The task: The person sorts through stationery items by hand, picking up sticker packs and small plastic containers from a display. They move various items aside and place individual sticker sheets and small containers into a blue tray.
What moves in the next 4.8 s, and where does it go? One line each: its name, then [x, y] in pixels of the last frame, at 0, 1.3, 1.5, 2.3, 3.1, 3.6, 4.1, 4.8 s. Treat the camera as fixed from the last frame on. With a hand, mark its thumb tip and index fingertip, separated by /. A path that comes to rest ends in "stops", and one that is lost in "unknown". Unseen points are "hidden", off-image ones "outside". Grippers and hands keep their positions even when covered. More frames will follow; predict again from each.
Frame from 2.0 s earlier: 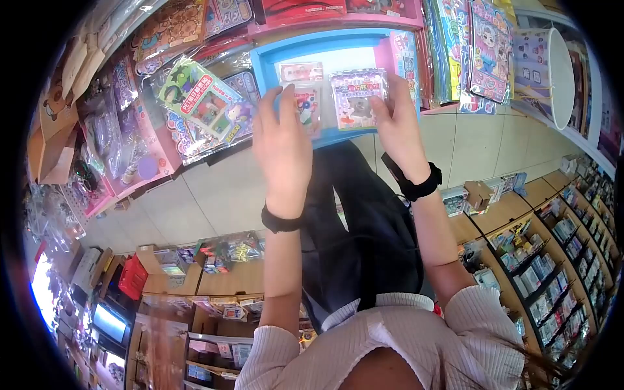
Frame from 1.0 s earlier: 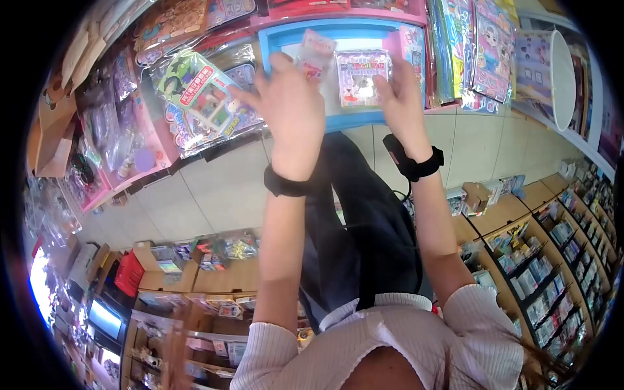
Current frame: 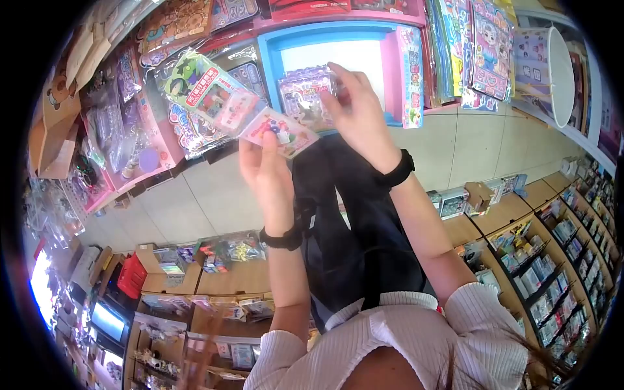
small pink sticker packet with header: [273, 130] [291, 45] stops
green cartoon card pack: [207, 90] [216, 95] [216, 88] [216, 116] [360, 74] [353, 67] stops
pink doll dress-up sticker pack: [491, 50] [491, 50] [491, 50] [491, 50] [491, 50] [491, 50] [491, 46] [504, 69]
left hand: [268, 133]/[258, 115] [226, 104]/[192, 113] [227, 100]/[190, 109] [215, 131]/[197, 133] [326, 121]/[318, 99] [324, 121]/[317, 100] [321, 123]/[319, 108] [425, 123]/[423, 96]
right hand: [326, 95]/[332, 68] [310, 55]/[311, 52] [318, 54]/[321, 42] [322, 136]/[321, 115] [381, 101]/[391, 73] [397, 114]/[394, 84] [469, 79]/[516, 72] [490, 117]/[530, 98]

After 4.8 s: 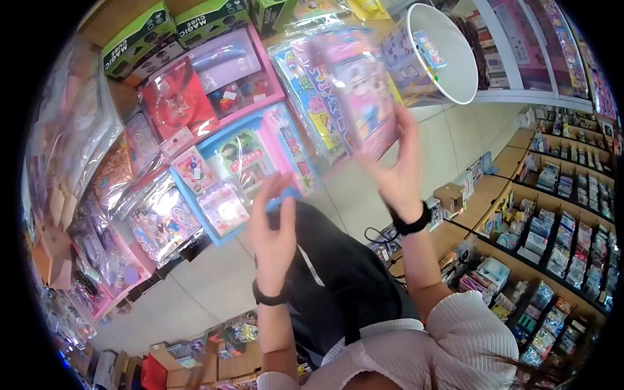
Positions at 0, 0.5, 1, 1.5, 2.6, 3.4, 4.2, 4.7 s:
pink doll dress-up sticker pack: [359, 96] [265, 149] [243, 169] [225, 180] [229, 193] [244, 177] [220, 179] [218, 185]
blue pony sticker sheet: hidden [341, 88] [356, 90] [293, 124] [265, 172] [282, 156] [263, 164] [265, 164]
left hand: [290, 198]/[281, 176] [241, 176]/[236, 159] [225, 195]/[224, 178] [218, 204]/[210, 186] [246, 216]/[237, 195] [262, 192]/[238, 179] [233, 202]/[222, 199] [229, 204]/[208, 200]
right hand: [355, 155]/[396, 106] [347, 146]/[380, 113] [372, 126]/[387, 109] [321, 153]/[320, 143] [281, 195]/[283, 160] [293, 200]/[296, 162] [285, 197]/[281, 177] [281, 188]/[289, 167]

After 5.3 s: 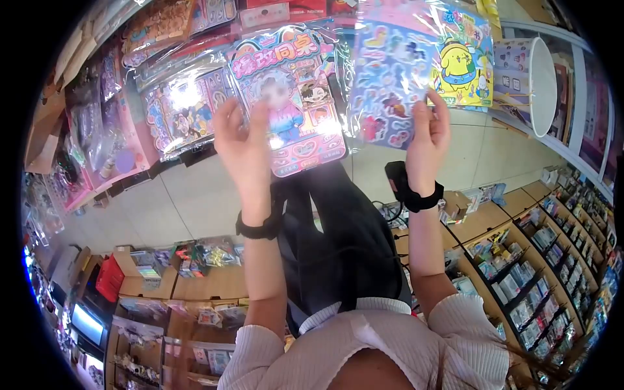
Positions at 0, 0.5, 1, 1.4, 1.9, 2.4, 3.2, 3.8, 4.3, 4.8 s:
pink doll dress-up sticker pack: [289, 99] [289, 96] [310, 99] [412, 138] [389, 118] [376, 129] [371, 140] [367, 87] [366, 79] [355, 74]
blue pony sticker sheet: [393, 73] [359, 74] [372, 62] [414, 64] [381, 54] [369, 63] [356, 69] [377, 23] [372, 15] [360, 15]
red jewelry packet: [283, 7] [283, 7] [283, 7] [283, 7] [283, 7] [283, 7] [283, 7] [283, 7] outside [437, 66]
left hand: [257, 104]/[237, 98] [258, 102]/[241, 94] [293, 112]/[267, 93] [385, 142]/[367, 95] [357, 97]/[334, 71] [347, 100]/[334, 90] [359, 121]/[353, 95] [315, 30]/outside outside [439, 93]/[410, 43]
right hand: [420, 106]/[423, 92] [376, 115]/[375, 93] [387, 116]/[385, 96] [463, 153]/[443, 128] [400, 147]/[413, 113] [390, 149]/[400, 114] [386, 157]/[388, 122] [387, 108]/[400, 87] [382, 110]/[391, 73] [461, 131]/[501, 107]

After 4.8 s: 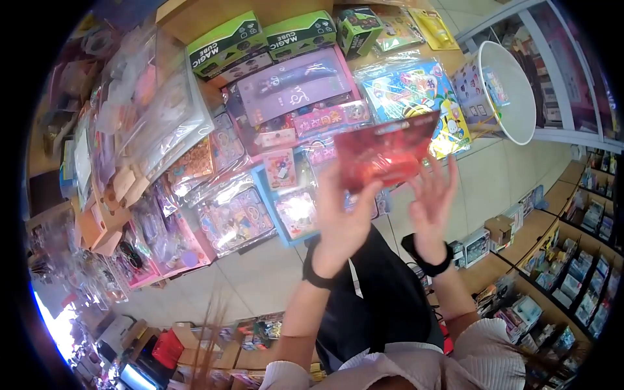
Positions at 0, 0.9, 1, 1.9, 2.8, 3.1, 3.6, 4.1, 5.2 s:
red jewelry packet: [386, 151] [477, 76] [485, 70] [485, 70] [485, 70] [485, 70] [485, 70] hidden hidden
purple carded pen package: [293, 86] [293, 86] [293, 86] outside [519, 76] [498, 76] stops
bagged trinket on orange and black card: hidden hidden hidden [232, 104] [244, 93] [245, 92] [324, 110] [389, 124] hidden
left hand: [381, 184]/[349, 156] [281, 155]/[259, 140] [279, 156]/[255, 142] [277, 205]/[261, 189] [277, 126]/[261, 101] [281, 119]/[258, 91] [307, 139]/[277, 111] [337, 164]/[349, 154] [316, 234]/[319, 225]
right hand: [411, 202]/[454, 154] [434, 67]/[428, 43] [350, 84]/[338, 70] [338, 18]/outside [514, 90]/[522, 85] [505, 89]/[514, 85] [448, 90]/[442, 75] [416, 134]/[410, 102] [392, 209]/[389, 199]

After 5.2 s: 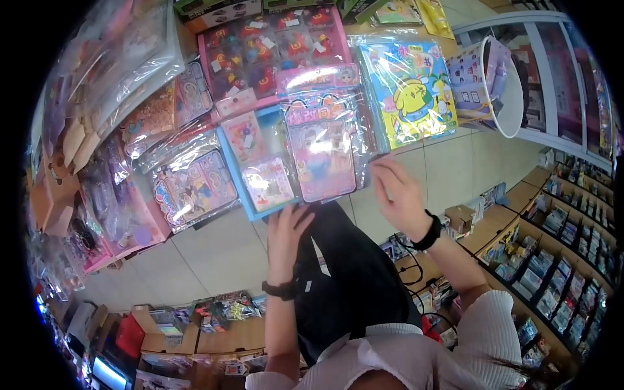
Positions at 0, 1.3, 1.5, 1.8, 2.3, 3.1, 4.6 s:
pink doll dress-up sticker pack: [323, 148] [334, 143] [338, 145] [342, 148] [339, 154] stops
green and black magic cube box: [359, 10] [359, 10] [359, 10] [359, 10] [359, 10] [359, 10] outside
left hand: [287, 207]/[289, 197] [333, 195]/[315, 161] [327, 196]/[317, 162] [327, 206]/[314, 169] [298, 220]/[264, 205] [413, 172]/[410, 135] [306, 187]/[290, 164]
right hand: [377, 184]/[376, 172] [358, 193]/[375, 152] [360, 196]/[371, 157] [369, 200]/[387, 163] [434, 135]/[437, 124] [449, 141]/[463, 123] outside

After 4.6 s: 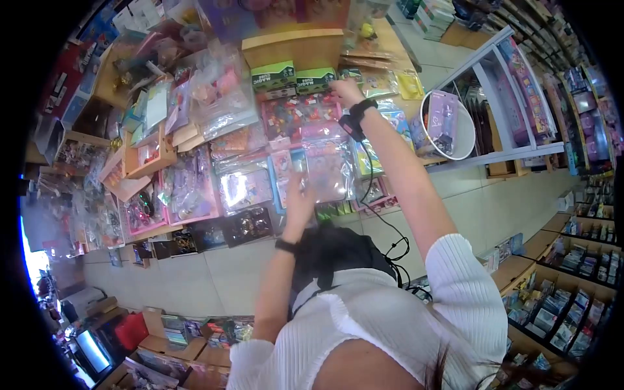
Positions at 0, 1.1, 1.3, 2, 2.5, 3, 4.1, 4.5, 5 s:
green and black magic cube box: [349, 78] [368, 67] [348, 71] [313, 70] stops
small green and yellow packet: [380, 84] [380, 84] [380, 84] [380, 84] [380, 84] [380, 84] [366, 91] [350, 98] [351, 95]
left hand: [309, 186]/[303, 174] [260, 224]/[257, 216] [257, 225]/[254, 218] [274, 204]/[271, 198] [271, 207]/[270, 200] [274, 203]/[272, 196] [276, 216]/[274, 209] [278, 207]/[276, 201] [284, 200]/[282, 193]
right hand: [327, 81]/[330, 84] [361, 66]/[381, 58] [363, 62]/[373, 66] [319, 71]/[343, 65] [311, 81]/[327, 60] [297, 100]/[302, 82] [364, 84]/[382, 74] [354, 91]/[372, 83] [354, 89]/[372, 84]

